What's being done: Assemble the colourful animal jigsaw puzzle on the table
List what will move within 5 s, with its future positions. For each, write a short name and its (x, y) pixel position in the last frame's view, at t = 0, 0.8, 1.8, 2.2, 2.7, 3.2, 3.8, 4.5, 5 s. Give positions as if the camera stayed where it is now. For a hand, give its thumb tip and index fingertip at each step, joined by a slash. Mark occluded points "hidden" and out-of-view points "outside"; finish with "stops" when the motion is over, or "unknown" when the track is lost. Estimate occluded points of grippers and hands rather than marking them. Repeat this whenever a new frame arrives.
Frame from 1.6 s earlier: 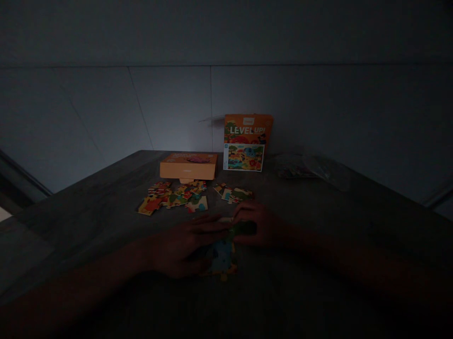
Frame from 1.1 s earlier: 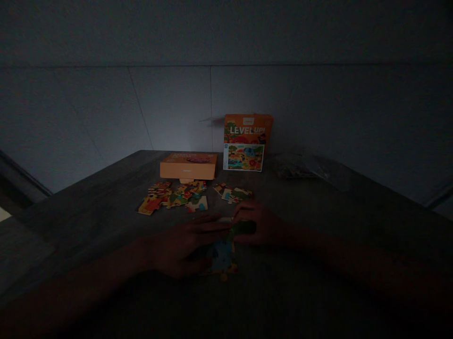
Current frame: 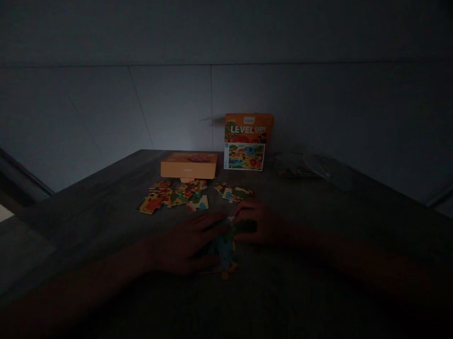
orange and red puzzle piece: (150, 204) (150, 204) (150, 204) (150, 204) (147, 205) (143, 205) stops
left hand: (215, 263)/(232, 226) (215, 263)/(235, 225) (210, 272)/(240, 238) (211, 253)/(233, 231) (178, 200)/(182, 188) (177, 196)/(179, 182) (189, 202)/(190, 189) (192, 205)/(190, 199) (187, 204)/(184, 200)
right hand: (235, 240)/(235, 227) (239, 225)/(236, 224) (245, 229)/(253, 235) (245, 235)/(250, 238) (244, 235)/(249, 238) (244, 234)/(250, 238) (243, 234)/(248, 237) (243, 228)/(248, 232) (242, 227)/(247, 232)

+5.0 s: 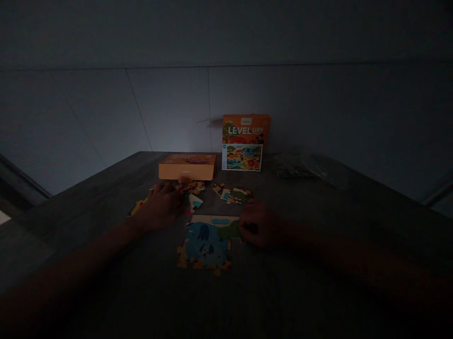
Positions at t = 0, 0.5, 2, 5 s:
cream and blue sky puzzle piece: (195, 202) (223, 230) (213, 203) (213, 203)
left hand: (186, 206)/(183, 201) (213, 228)/(210, 230) (205, 225)/(210, 203) (197, 197)/(200, 183)
right hand: (240, 228)/(245, 233) (233, 234)/(233, 228) (240, 217)/(237, 217) (239, 218)/(233, 220)

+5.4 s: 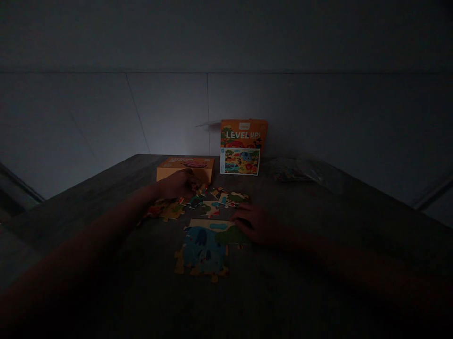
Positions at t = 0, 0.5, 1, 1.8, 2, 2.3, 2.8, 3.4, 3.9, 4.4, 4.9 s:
yellow patterned puzzle piece: (197, 189) (234, 217) (236, 201) (237, 201) (232, 207) (234, 203) (235, 205) (253, 184) hidden hidden hidden
yellow animal-print puzzle piece: hidden hidden (204, 193) (214, 203) (211, 206) (210, 204) hidden hidden hidden hidden hidden
green and orange tree puzzle piece: (238, 199) (238, 199) (238, 199) (238, 199) (238, 199) (238, 199) (238, 199) (238, 199) (238, 199) (240, 204) (234, 215)
left hand: (193, 193)/(202, 187) (229, 219)/(248, 208) (213, 201)/(218, 190) (217, 206)/(211, 204) (221, 214)/(215, 208) (220, 208)/(211, 219) (223, 229)/(227, 224) (200, 203)/(200, 193) (216, 253)/(240, 234) (213, 254)/(240, 236) (218, 254)/(235, 234)
right hand: (237, 222)/(231, 224) (237, 212)/(234, 212) (236, 211)/(240, 215) (240, 204)/(238, 204) (237, 213)/(234, 214) (240, 208)/(243, 215) (241, 207)/(237, 204) (259, 181)/(261, 179) (243, 201)/(242, 188) (239, 213)/(238, 199) (240, 229)/(235, 208)

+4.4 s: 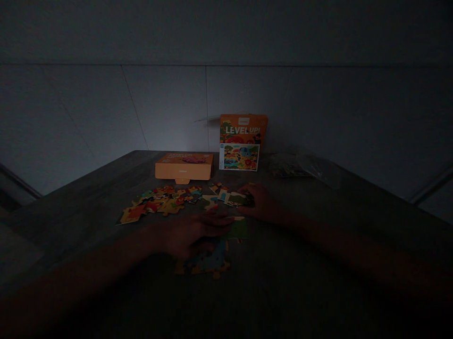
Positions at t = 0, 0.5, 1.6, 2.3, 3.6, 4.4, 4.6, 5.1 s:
green and orange tree puzzle piece: (239, 199) (233, 209) (244, 199) (231, 230) (237, 248) stops
left hand: (213, 247)/(239, 230) (217, 248)/(234, 228) (212, 257)/(236, 231) (215, 244)/(230, 231) (211, 246)/(229, 261) (211, 248)/(227, 264) stops
right hand: (238, 208)/(237, 194) (239, 224)/(234, 203) (242, 205)/(236, 194) (239, 242)/(230, 236) (240, 251)/(233, 240) (238, 243)/(231, 233) (238, 243)/(230, 233) (241, 233)/(238, 237)

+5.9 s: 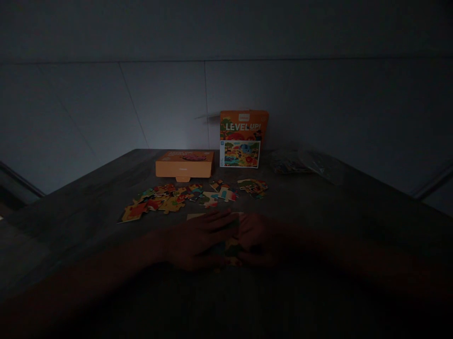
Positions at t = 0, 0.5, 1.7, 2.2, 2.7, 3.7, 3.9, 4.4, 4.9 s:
assembled blue elephant puzzle section: (212, 248) (211, 240) (205, 234) stops
left hand: (223, 267)/(245, 229) (218, 254)/(236, 218) (195, 223)/(199, 226) (208, 221)/(207, 223) (213, 225)/(215, 222) (198, 198)/(197, 198) (198, 197)/(199, 198) (199, 199)/(198, 181) (199, 195)/(200, 179)
right hand: (241, 254)/(258, 253) (239, 252)/(249, 248) (238, 233)/(248, 238) (235, 232)/(251, 238) (243, 223)/(253, 228) stops

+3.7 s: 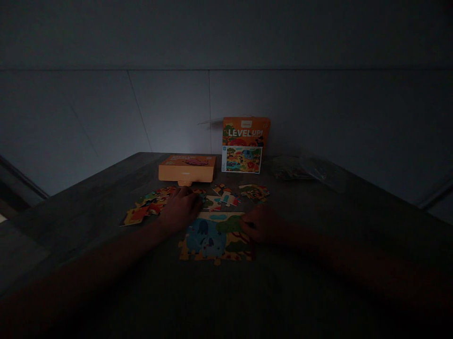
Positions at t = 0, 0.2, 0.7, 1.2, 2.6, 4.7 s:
left hand: (200, 202)/(198, 202) (199, 202)/(201, 203) (201, 203)/(200, 185) (201, 200)/(203, 184) (199, 201)/(200, 195) (177, 197)/(177, 193)
right hand: (243, 226)/(253, 233) (242, 227)/(252, 233) (242, 226)/(252, 234) (241, 227)/(252, 234) (241, 226)/(252, 234) (235, 221)/(230, 215)

